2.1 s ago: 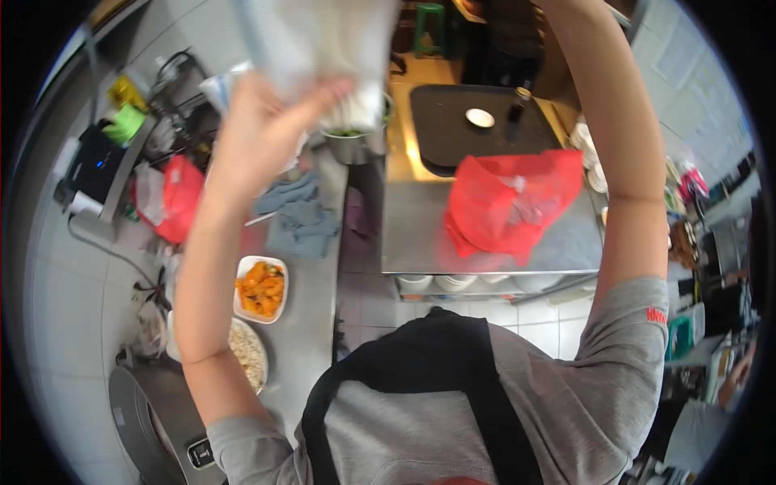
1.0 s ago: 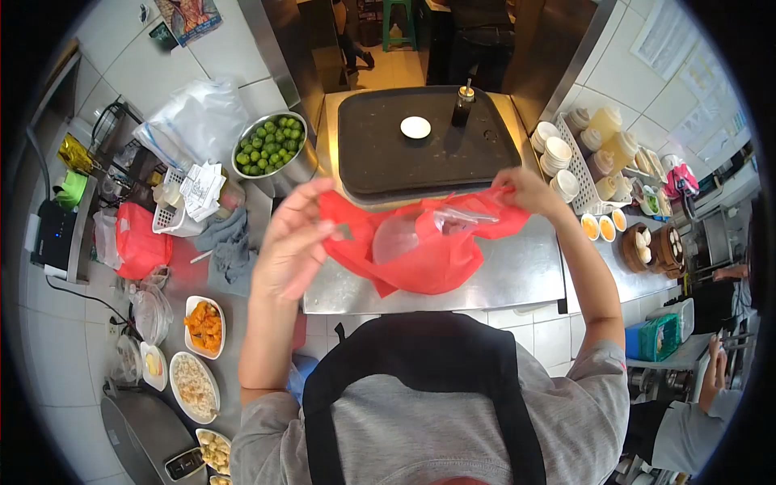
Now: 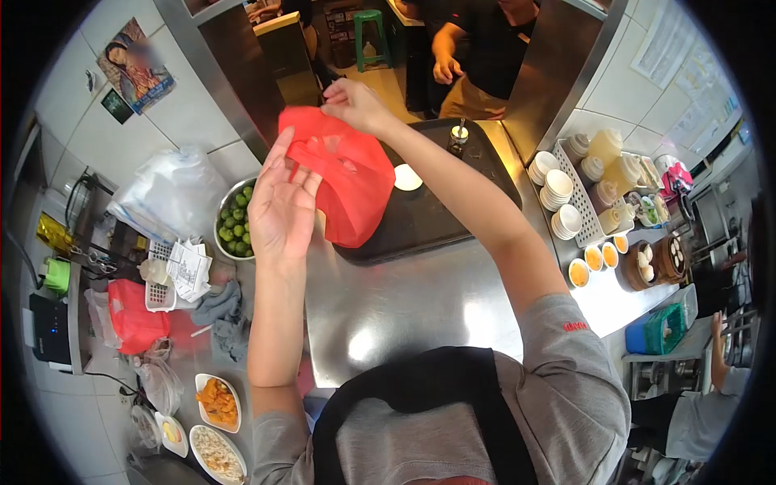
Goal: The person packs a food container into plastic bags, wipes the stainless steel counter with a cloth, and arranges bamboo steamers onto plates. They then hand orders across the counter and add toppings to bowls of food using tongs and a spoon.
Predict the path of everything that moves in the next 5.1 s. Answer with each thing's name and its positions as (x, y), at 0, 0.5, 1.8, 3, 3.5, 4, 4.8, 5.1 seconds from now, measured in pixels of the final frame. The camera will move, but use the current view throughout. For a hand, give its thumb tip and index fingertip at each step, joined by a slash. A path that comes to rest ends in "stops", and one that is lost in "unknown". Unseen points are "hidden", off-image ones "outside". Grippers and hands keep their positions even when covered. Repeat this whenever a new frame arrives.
bamboo steamer with three white dumplings: (640, 264) (640, 264) (640, 264) (616, 304) stops
blue-grey cloth: (218, 307) (218, 307) (218, 307) (218, 307) (218, 307) (218, 307) (220, 312) (292, 370)
left hand: (276, 157)/(291, 128) (314, 276)/(316, 243) (641, 310)/(647, 293) (620, 333)/(621, 326) (614, 335)/(612, 331) (599, 351)/(596, 348) (225, 338)/(220, 338) (345, 401)/(333, 409)
right hand: (326, 109)/(330, 97) (500, 291)/(500, 279) (681, 263)/(681, 262) (676, 252)/(674, 251) (670, 254)/(671, 253) (634, 354)/(629, 352) (521, 384)/(515, 381) (526, 392)/(520, 385)

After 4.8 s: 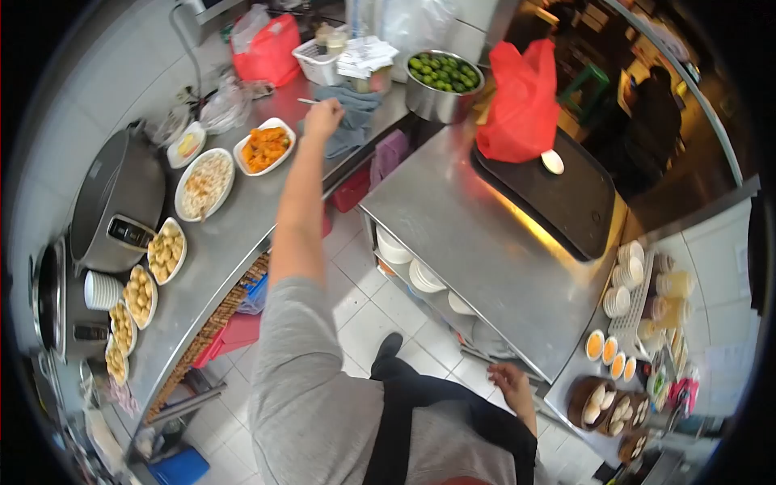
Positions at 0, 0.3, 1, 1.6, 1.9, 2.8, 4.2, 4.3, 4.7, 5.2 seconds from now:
blue-grey cloth: (346, 103) (414, 149) (537, 474) (566, 431) (575, 434) (599, 446) (619, 463) (618, 461) (632, 458) (627, 474)
left hand: (341, 109)/(337, 106) (448, 163)/(426, 165) (576, 446)/(568, 450) (588, 399)/(597, 378) (585, 391)/(595, 380) (619, 404)/(626, 392) (649, 431)/(651, 429) (650, 425)/(652, 422) (650, 421)/(651, 421) (647, 464)/(632, 468)
right hand: (495, 372)/(492, 366) (521, 356)/(521, 345) outside (569, 437)/(578, 433) (577, 438)/(587, 430) (608, 445)/(615, 440) (632, 462)/(636, 460) (631, 460)/(636, 458) (633, 463)/(637, 457) (646, 473)/(653, 466)

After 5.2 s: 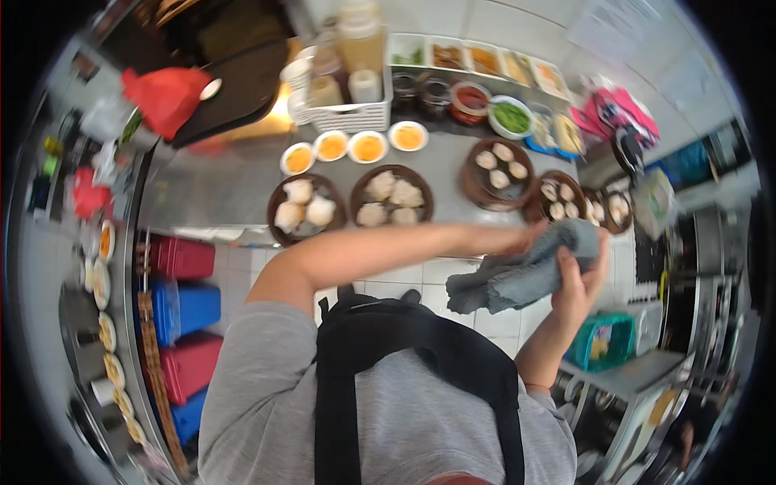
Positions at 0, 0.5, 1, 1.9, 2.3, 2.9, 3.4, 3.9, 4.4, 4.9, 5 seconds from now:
blue-grey cloth: (527, 269) (192, 194) (230, 164) stops
squeeze bottle of brown sauce: (365, 87) (365, 85) (315, 137) (319, 197) (396, 225) (448, 215) (486, 212) (530, 184) (551, 203) (592, 232) (597, 247)
left hand: (546, 228)/(538, 254) (184, 194)/(178, 175) (237, 183)/(221, 167) stops
right hand: (557, 247)/(568, 224) (358, 97)/(376, 69) (305, 117)/(337, 92) (306, 216)/(315, 184) (370, 237)/(400, 211) (419, 225)/(440, 198) (458, 194)/(484, 186) (504, 187)/(522, 167) (524, 204)/(538, 189) (564, 224)/(585, 218) (571, 239)/(592, 230)

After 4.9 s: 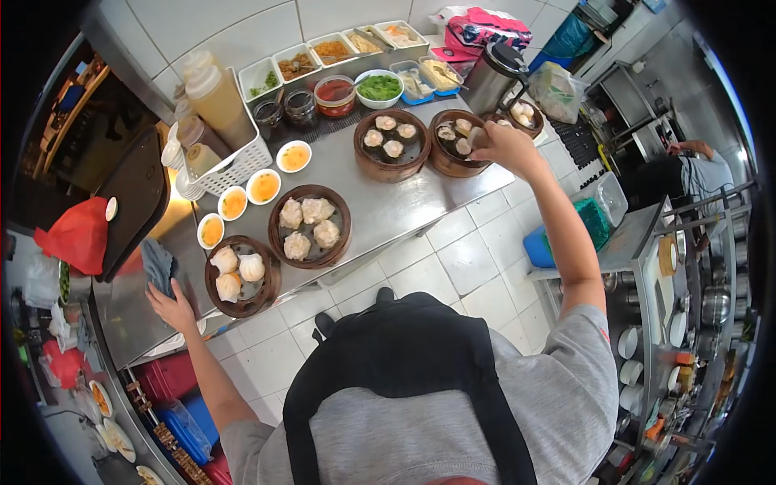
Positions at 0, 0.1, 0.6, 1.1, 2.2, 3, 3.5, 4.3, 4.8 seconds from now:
squeeze bottle of brown sauce: (503, 145) (515, 156) (517, 136) (541, 147) (542, 116) (485, 55) (224, 142) stops
left hand: (172, 277)/(149, 280) (172, 277)/(149, 279) (172, 277)/(149, 279) (189, 321)/(171, 336) (363, 318)/(343, 324) (337, 341)/(319, 348) (231, 375)/(218, 372) (170, 282)/(150, 279) (171, 281)/(150, 278)
right hand: (472, 153)/(490, 137) (487, 163)/(503, 144) (495, 148)/(504, 127) (522, 145)/(530, 140) (535, 121)/(537, 113) (490, 48)/(489, 18) (204, 154)/(204, 109) (421, 191)/(421, 190) (397, 165)/(409, 165)

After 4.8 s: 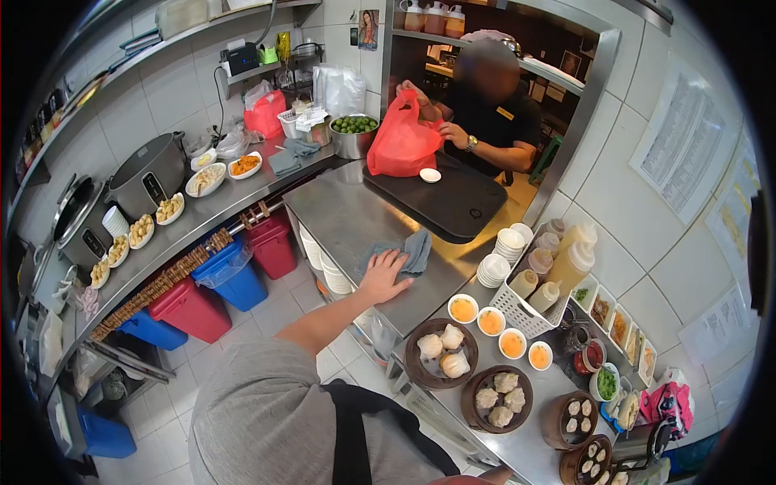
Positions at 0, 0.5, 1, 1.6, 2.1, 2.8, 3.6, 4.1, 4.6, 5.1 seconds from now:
bamboo steamer with four large siomai: (497, 399) (497, 399) (497, 399) (498, 399) (482, 293) (330, 199) (337, 193) stops
large white plate: hidden hidden (462, 475) (371, 295) (384, 263) (328, 205) (340, 202) stops
left hand: (410, 279)/(405, 252) (402, 266)/(394, 238) (450, 414)/(474, 404) (333, 281)/(338, 271) (349, 235)/(358, 238) (306, 187)/(315, 192) (357, 208)/(364, 187) (403, 361)/(416, 324) (463, 357)/(475, 324) (477, 416)/(503, 395)
right hand: (542, 424)/(545, 432) (525, 466)/(528, 478) outside (526, 404)/(533, 388) (517, 296)/(524, 267) (361, 242)/(382, 225) (502, 455)/(508, 457) (532, 437)/(532, 441) (539, 444)/(537, 442) (563, 419)/(562, 418)

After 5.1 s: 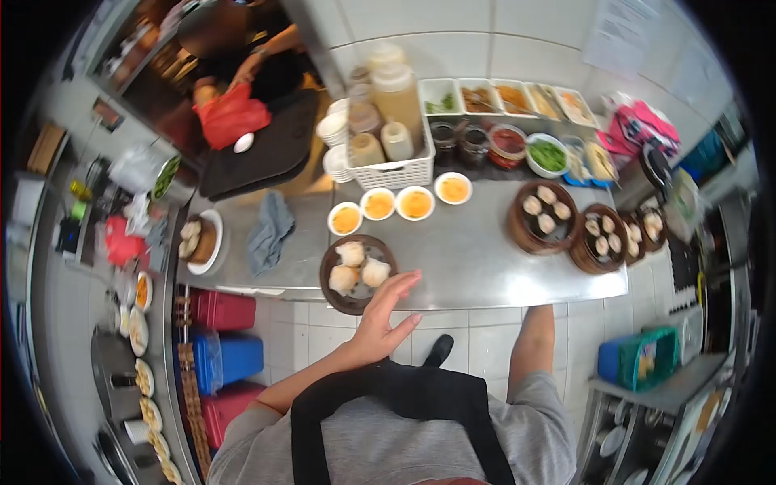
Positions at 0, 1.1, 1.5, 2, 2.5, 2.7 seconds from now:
left hand: (417, 313)/(418, 275) (203, 228)/(190, 206) (90, 98)/(80, 95) unknown
right hand: (542, 215)/(542, 214) (553, 272)/(559, 273) (506, 315)/(518, 322) (465, 354)/(474, 365) unknown

